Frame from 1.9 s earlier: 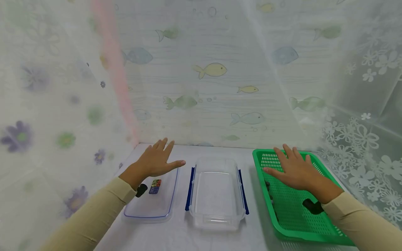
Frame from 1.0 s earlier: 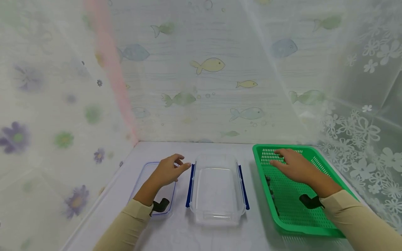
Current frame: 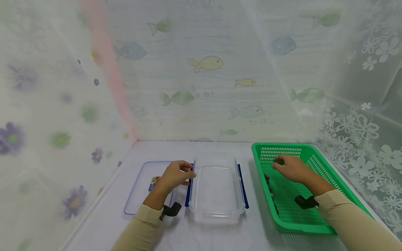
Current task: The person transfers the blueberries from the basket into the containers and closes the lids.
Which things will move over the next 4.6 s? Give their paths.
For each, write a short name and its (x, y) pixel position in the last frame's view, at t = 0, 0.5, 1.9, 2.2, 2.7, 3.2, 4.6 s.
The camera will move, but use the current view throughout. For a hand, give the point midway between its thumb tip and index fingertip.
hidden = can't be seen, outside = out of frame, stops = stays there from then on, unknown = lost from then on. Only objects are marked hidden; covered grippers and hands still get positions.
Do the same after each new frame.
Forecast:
blueberry: (267, 178) (267, 178) hidden hidden hidden hidden (269, 167)
right hand: (269, 163) (270, 170) (266, 176) (265, 178) (265, 180) (264, 181) (265, 161)

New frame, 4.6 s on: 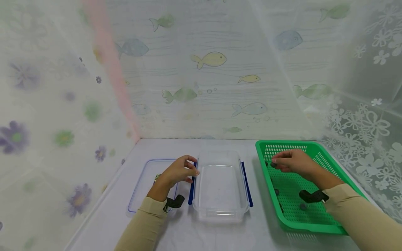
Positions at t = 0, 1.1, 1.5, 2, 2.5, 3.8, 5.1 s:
blueberry: (273, 165) (253, 161) (243, 162) (239, 166) (238, 169) (221, 186) (221, 186)
right hand: (270, 160) (250, 156) (242, 157) (236, 161) (235, 164) (236, 163) (257, 148)

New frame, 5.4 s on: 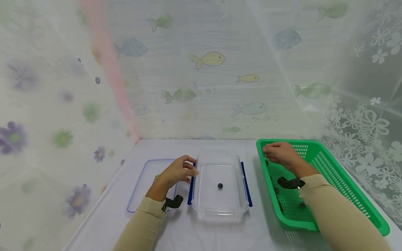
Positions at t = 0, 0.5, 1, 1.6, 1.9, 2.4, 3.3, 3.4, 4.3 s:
blueberry: (267, 162) (267, 162) (267, 162) hidden hidden hidden (269, 157) (269, 156) (257, 151)
right hand: (261, 148) (263, 153) (263, 155) (262, 156) (262, 159) (264, 162) (268, 154) (268, 152) (256, 149)

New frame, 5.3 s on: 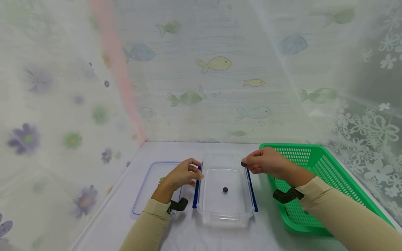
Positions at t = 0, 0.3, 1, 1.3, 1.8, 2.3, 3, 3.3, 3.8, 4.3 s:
blueberry: (243, 164) (240, 167) (209, 171) stops
right hand: (242, 161) (237, 163) (234, 165) (236, 164) (244, 163) (256, 163) (272, 168) (275, 173) (280, 181) (280, 184)

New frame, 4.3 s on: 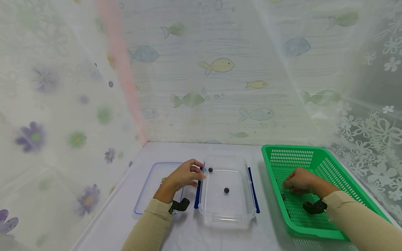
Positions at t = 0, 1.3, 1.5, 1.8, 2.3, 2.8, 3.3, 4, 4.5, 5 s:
blueberry: (283, 197) hidden hidden hidden (281, 179) (279, 170) (263, 163) (247, 170) (243, 172) (208, 184)
right hand: (282, 186) (277, 190) (277, 190) (278, 189) (279, 178) (276, 167) (262, 161) (245, 167) (241, 168) (241, 169)

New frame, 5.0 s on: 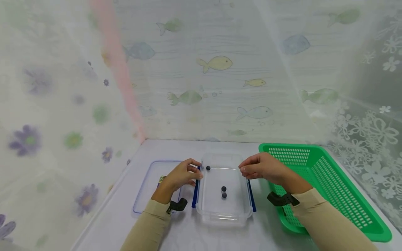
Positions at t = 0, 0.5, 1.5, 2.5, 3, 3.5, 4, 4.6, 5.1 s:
blueberry: (280, 196) (280, 196) (280, 196) (280, 196) (280, 196) (280, 196) hidden hidden (276, 174)
right hand: (238, 169) (244, 169) (267, 162) (272, 174) (273, 176) (277, 181) (275, 189) (275, 184) (274, 172)

